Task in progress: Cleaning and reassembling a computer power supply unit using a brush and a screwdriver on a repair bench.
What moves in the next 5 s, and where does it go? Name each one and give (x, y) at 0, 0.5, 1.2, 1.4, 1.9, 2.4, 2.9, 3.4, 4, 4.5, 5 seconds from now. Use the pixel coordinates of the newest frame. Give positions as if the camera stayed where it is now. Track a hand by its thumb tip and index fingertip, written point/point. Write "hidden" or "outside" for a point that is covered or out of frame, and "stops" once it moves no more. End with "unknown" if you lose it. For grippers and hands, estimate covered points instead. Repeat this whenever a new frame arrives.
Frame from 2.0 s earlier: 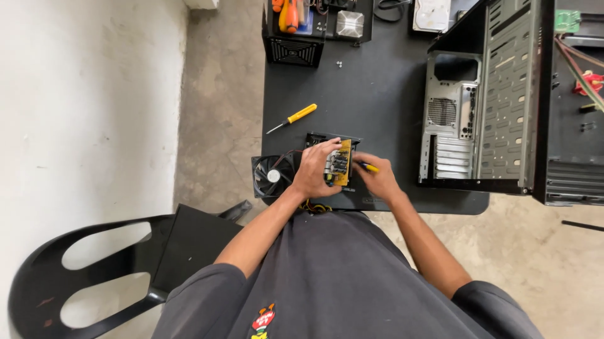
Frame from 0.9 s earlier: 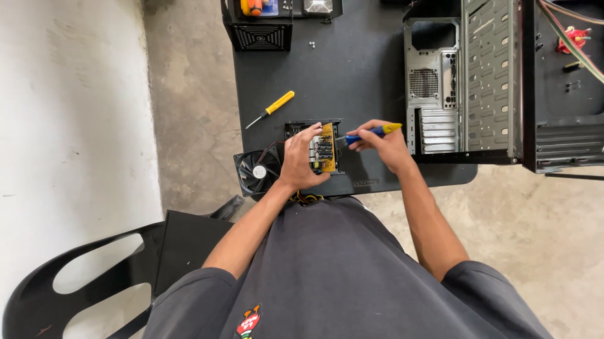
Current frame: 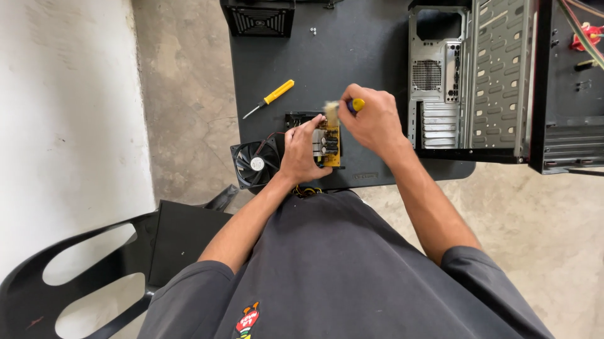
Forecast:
blue-handled paintbrush: (347, 106) (337, 109) (351, 95) (375, 91) (365, 105) stops
yellow power supply circuit board: (327, 143) (327, 144) (327, 142) (327, 142) (327, 140) (317, 143) (315, 146) (316, 147) (309, 140) (310, 137) (312, 134)
black cooling fan: (257, 164) (257, 164) (257, 164) (257, 164) (257, 164) (257, 164) (259, 167) (262, 179) stops
left hand: (328, 165)/(319, 114) (327, 164)/(318, 114) (327, 164)/(318, 111) (326, 164)/(318, 112) (331, 161)/(318, 111) (329, 169)/(303, 113) (265, 151)/(260, 142) (275, 147)/(270, 139) (281, 141)/(277, 134) (282, 135)/(278, 132) (284, 136)/(279, 138)
right hand: (340, 100)/(346, 106) (330, 105)/(338, 109) (347, 89)/(350, 94) (369, 93)/(363, 91) (339, 133)/(341, 130) (340, 141)/(337, 135) (344, 145)/(340, 140) (344, 144)/(339, 138) (323, 132)/(333, 128) (320, 139)/(336, 125) (322, 135)/(338, 122)

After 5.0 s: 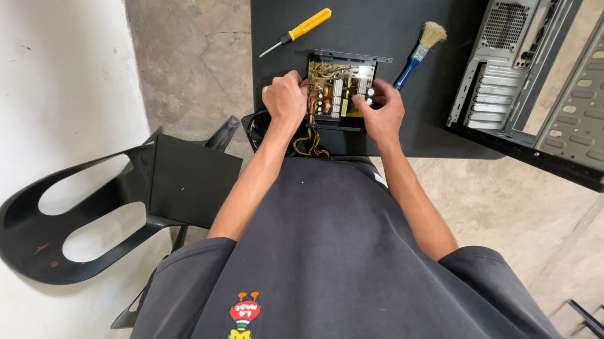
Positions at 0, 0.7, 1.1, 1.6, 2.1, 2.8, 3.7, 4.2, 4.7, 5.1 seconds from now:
black cooling fan: (270, 134) (270, 134) (275, 135) (272, 115) stops
left hand: (305, 86)/(299, 88) (306, 79)/(299, 93) (261, 129)/(243, 115) (285, 96)/(257, 61) (307, 84)/(311, 41) (302, 73)/(317, 29) (303, 76)/(315, 43) (304, 79)/(315, 45) (303, 76)/(313, 47) (296, 77)/(305, 52)
right hand: (354, 97)/(376, 82) (358, 110)/(372, 85) (359, 105)/(371, 74) (357, 108)/(359, 75) (357, 107)/(361, 76) (353, 107)/(363, 71) (353, 108)/(364, 77) (362, 111)/(371, 87) (402, 92)/(411, 78) (402, 69)/(411, 62)

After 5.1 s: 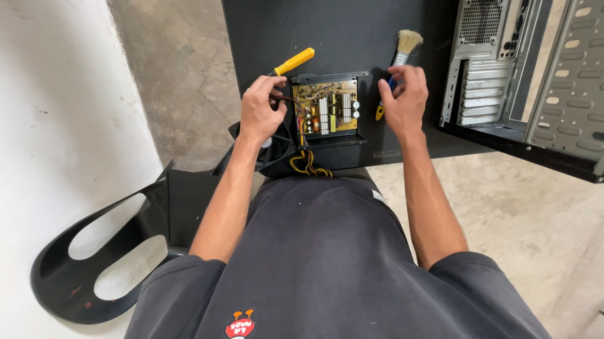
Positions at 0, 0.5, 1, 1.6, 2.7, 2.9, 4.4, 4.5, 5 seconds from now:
yellow-handled screwdriver: (284, 68) (285, 66) (379, 43) (403, 128) (364, 139) (351, 151) (312, 123) (308, 130) (314, 134)
small silver screw: hidden hidden hidden hidden (307, 114) (294, 127) (268, 115) (275, 130) (267, 118)
left hand: (282, 104)/(287, 80) (259, 52)/(267, 46) (301, 21)/(308, 11) outside (301, 112)/(305, 109) (286, 124)/(292, 121) (263, 118)/(272, 113) (265, 125)/(274, 120) (259, 120)/(265, 115)
right hand: (383, 80)/(390, 72) (295, 60)/(277, 50) (388, 58)/(394, 48) (406, 139)/(411, 134) (375, 151)/(370, 136) (362, 164)/(355, 150) (333, 129)/(304, 125) (322, 136)/(301, 132) (329, 145)/(313, 137)

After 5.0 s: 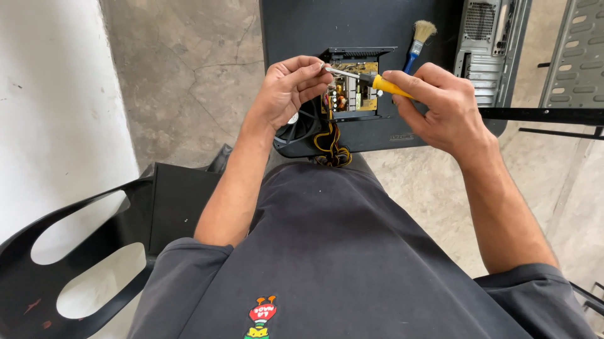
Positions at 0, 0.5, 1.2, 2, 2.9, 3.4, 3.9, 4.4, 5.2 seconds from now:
yellow-handled screwdriver: (377, 82) (377, 84) (359, 94) (350, 89) (348, 82) (342, 69) (339, 64) stops
left hand: (318, 68)/(323, 64) (324, 74)/(326, 71) (325, 70)/(325, 72) (318, 74)/(326, 70) (313, 76)/(325, 72) (313, 79)/(322, 72) (309, 73)/(321, 64) (311, 75)/(321, 69) (312, 77)/(324, 69)
right hand: (396, 88)/(386, 75) (392, 90)/(383, 77) (366, 101)/(364, 90) (356, 97)/(355, 87) (353, 90)/(353, 81) (346, 72)/(351, 71) (340, 68)/(351, 64) (338, 62)/(349, 60) (338, 67)/(345, 60)

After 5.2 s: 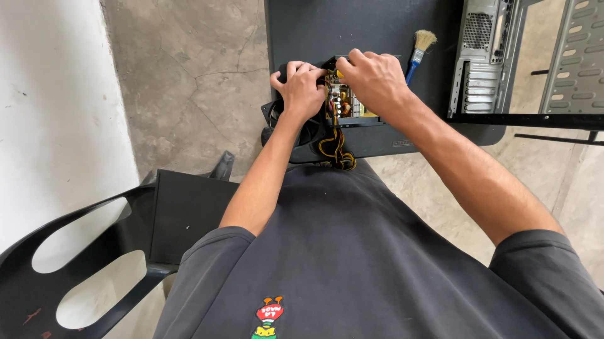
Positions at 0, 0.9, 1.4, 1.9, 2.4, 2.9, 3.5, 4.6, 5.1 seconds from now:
yellow-handled screwdriver: (340, 73) (335, 60) (336, 64) (336, 67) (338, 64) (336, 65) (333, 66) hidden (426, 97)
left hand: (316, 87)/(328, 79) (337, 78)/(334, 69) (342, 71)/(339, 66) (340, 76)/(362, 32) (345, 73)/(350, 55) (342, 78)/(356, 57) (336, 72)/(355, 50) (314, 76)/(320, 82) (334, 17)/(345, 18)
right hand: (342, 77)/(349, 70) (336, 64)/(353, 63) (329, 62)/(350, 60) (348, 68)/(344, 72) (343, 61)/(349, 49) (337, 71)/(349, 73) (355, 60)/(349, 62) (353, 64)/(357, 76) (436, 105)/(435, 105)

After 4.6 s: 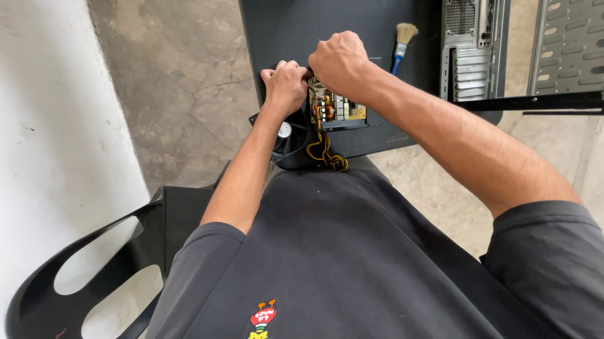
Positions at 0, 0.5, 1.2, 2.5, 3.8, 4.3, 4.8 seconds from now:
yellow-handled screwdriver: hidden (405, 92) (426, 130) (478, 109) (404, 86) (391, 75) hidden
small silver screw: hidden hidden hidden (436, 71) (375, 73) hidden hidden
left hand: (297, 81)/(304, 85) (307, 22)/(318, 22) outside (436, 64)/(436, 67) (373, 80)/(373, 71) (364, 86)/(358, 75) (366, 86)/(379, 71)
right hand: (332, 66)/(336, 77) (415, 98)/(416, 98) (435, 138)/(431, 136) (487, 119)/(490, 103) (406, 93)/(407, 85) (393, 80)/(395, 77) (383, 64)/(384, 53)

